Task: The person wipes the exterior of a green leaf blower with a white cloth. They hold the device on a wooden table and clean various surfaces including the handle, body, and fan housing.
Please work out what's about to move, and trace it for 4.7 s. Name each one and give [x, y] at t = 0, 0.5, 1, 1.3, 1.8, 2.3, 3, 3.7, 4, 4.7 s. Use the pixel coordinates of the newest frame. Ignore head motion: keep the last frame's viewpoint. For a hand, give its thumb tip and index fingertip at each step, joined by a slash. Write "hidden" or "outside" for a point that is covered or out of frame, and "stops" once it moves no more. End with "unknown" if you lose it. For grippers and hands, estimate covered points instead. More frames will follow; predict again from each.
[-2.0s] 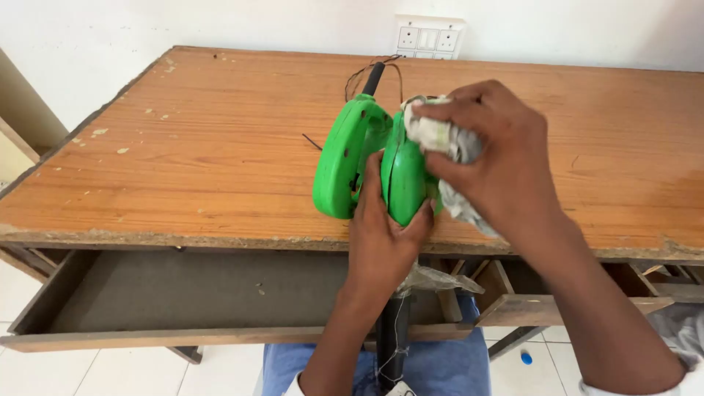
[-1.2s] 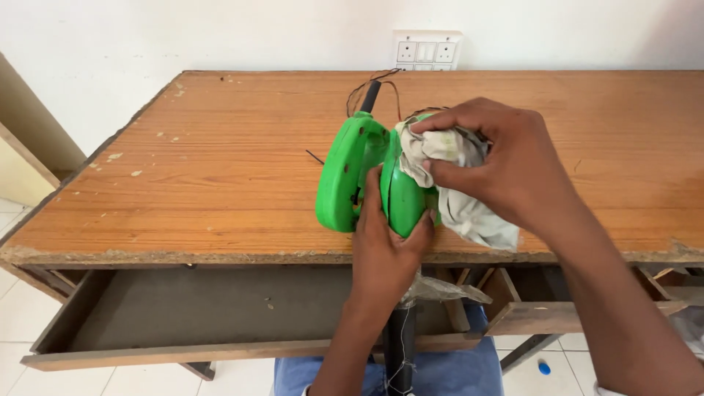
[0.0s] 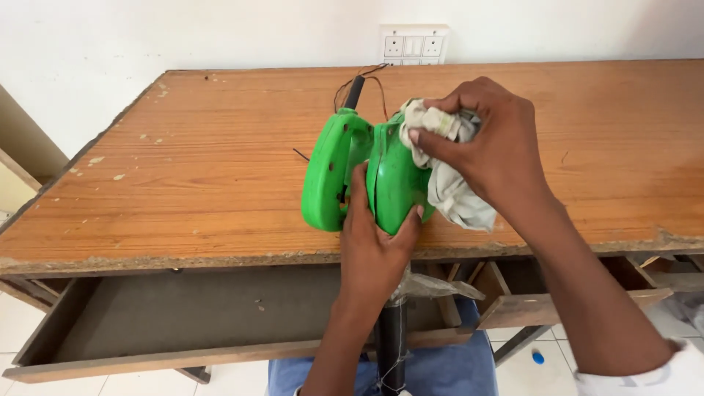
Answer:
white cloth: [447, 165] [440, 157] [434, 170] [431, 161] [419, 163] [423, 181] [432, 165] [443, 153] [447, 159] [442, 147]
left hand: [417, 212]/[366, 160] [414, 212]/[363, 161] [413, 214]/[357, 162] [409, 212]/[359, 160] [408, 210]/[355, 159] [400, 210]/[352, 160] [409, 213]/[355, 161] [409, 218]/[354, 167] [411, 212]/[358, 161] [413, 205]/[359, 155]
right hand: [416, 136]/[442, 118] [413, 129]/[432, 108] [398, 150]/[415, 124] [396, 137]/[412, 116] [387, 168]/[391, 120] [398, 158]/[404, 119] [396, 148]/[409, 115] [417, 122]/[437, 103] [412, 131]/[433, 114] [405, 113]/[426, 91]

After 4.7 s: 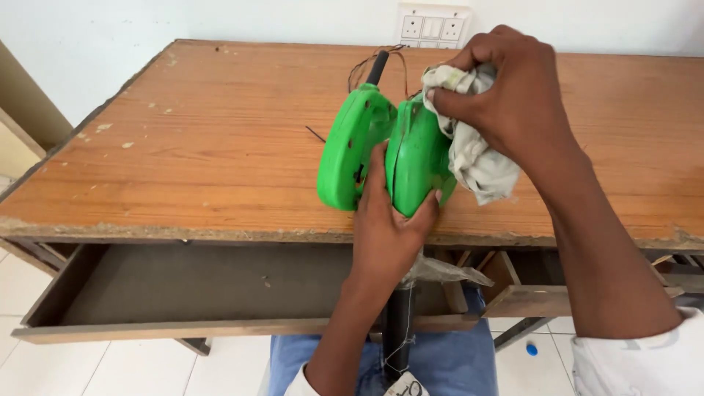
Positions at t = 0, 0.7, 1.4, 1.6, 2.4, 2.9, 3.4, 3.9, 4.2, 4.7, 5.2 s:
white cloth: [471, 136] [466, 136] [458, 159] [460, 155] [454, 164] [473, 136] [451, 127] [460, 119] [458, 142] [461, 140] [454, 134]
right hand: [435, 98]/[460, 76] [432, 100]/[453, 82] [433, 117]/[453, 101] [434, 122]/[450, 99] [424, 140]/[440, 114] [440, 102]/[457, 81] [431, 134]/[421, 99] [423, 114]/[438, 101] [429, 134]/[424, 126] [439, 119]/[428, 109] [430, 128]/[422, 115]

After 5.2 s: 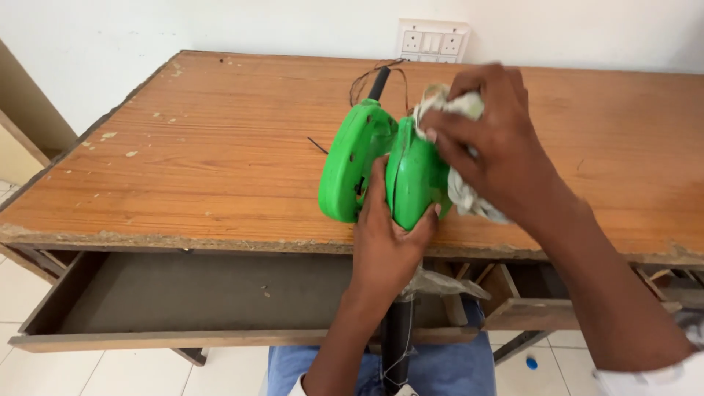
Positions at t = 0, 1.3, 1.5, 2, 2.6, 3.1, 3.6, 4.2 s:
white cloth: [460, 145] [463, 158] [461, 165] [451, 165] [439, 199] [435, 204] [437, 199] [443, 193]
right hand: [435, 139]/[428, 127] [441, 143]/[432, 127] [435, 149]/[428, 136] [421, 153]/[426, 135] [415, 207]/[413, 188] [405, 202]/[410, 186] [413, 192]/[416, 177] [417, 177]/[416, 161]

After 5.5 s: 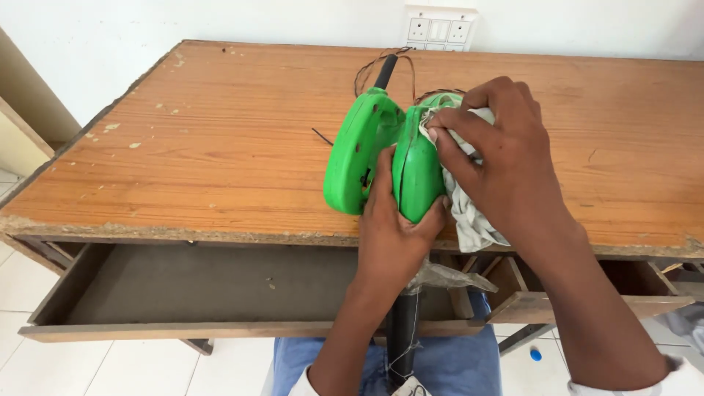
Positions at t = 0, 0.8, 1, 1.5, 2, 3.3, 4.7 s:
white cloth: [464, 185] [458, 190] [460, 168] [459, 174] [456, 185] [449, 182] [454, 188]
right hand: [440, 137]/[439, 121] [433, 149]/[435, 130] [436, 114]/[439, 103] [436, 121]/[441, 110] [440, 140]/[445, 129] [437, 119]/[439, 104] [423, 144]/[424, 132]

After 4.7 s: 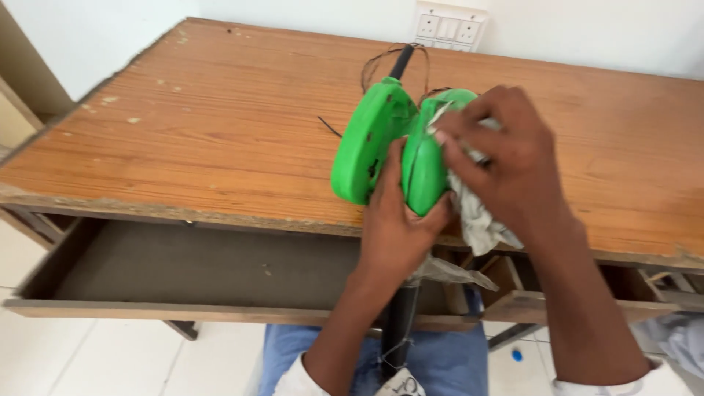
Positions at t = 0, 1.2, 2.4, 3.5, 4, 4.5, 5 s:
white cloth: [471, 187] [485, 170] [479, 165] [467, 198] [469, 191] [457, 184] [459, 181]
right hand: [441, 140]/[442, 127] [459, 112]/[457, 95] [464, 96]/[469, 89] [460, 114]/[471, 115] [475, 116]/[485, 129] [433, 142]/[456, 152] [437, 155]/[468, 165]

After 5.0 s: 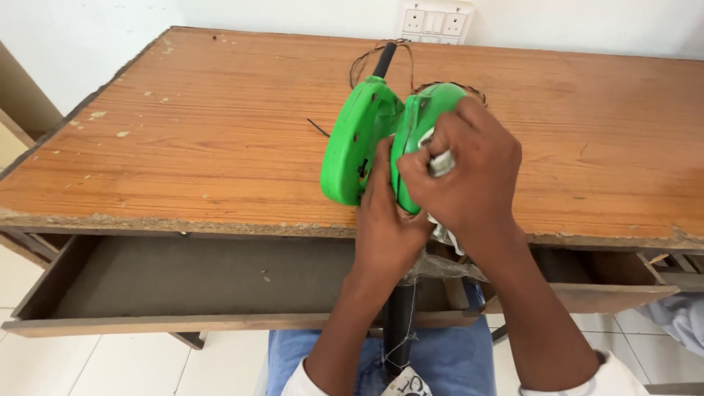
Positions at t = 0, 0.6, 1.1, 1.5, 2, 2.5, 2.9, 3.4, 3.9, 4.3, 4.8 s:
white cloth: [442, 176] [459, 174] [457, 174] [455, 165] [458, 177] [457, 176] [461, 170] [457, 163] [453, 167] [456, 169] [452, 181]
right hand: [420, 151]/[451, 160] [422, 132]/[430, 127] [410, 136]/[418, 123] [418, 115]/[423, 110] [433, 117]/[449, 115] [436, 122]/[438, 107] [451, 103]/[443, 99] [446, 95]/[450, 97] [440, 111]/[448, 110] [437, 120]/[443, 123] [425, 158]/[441, 164]

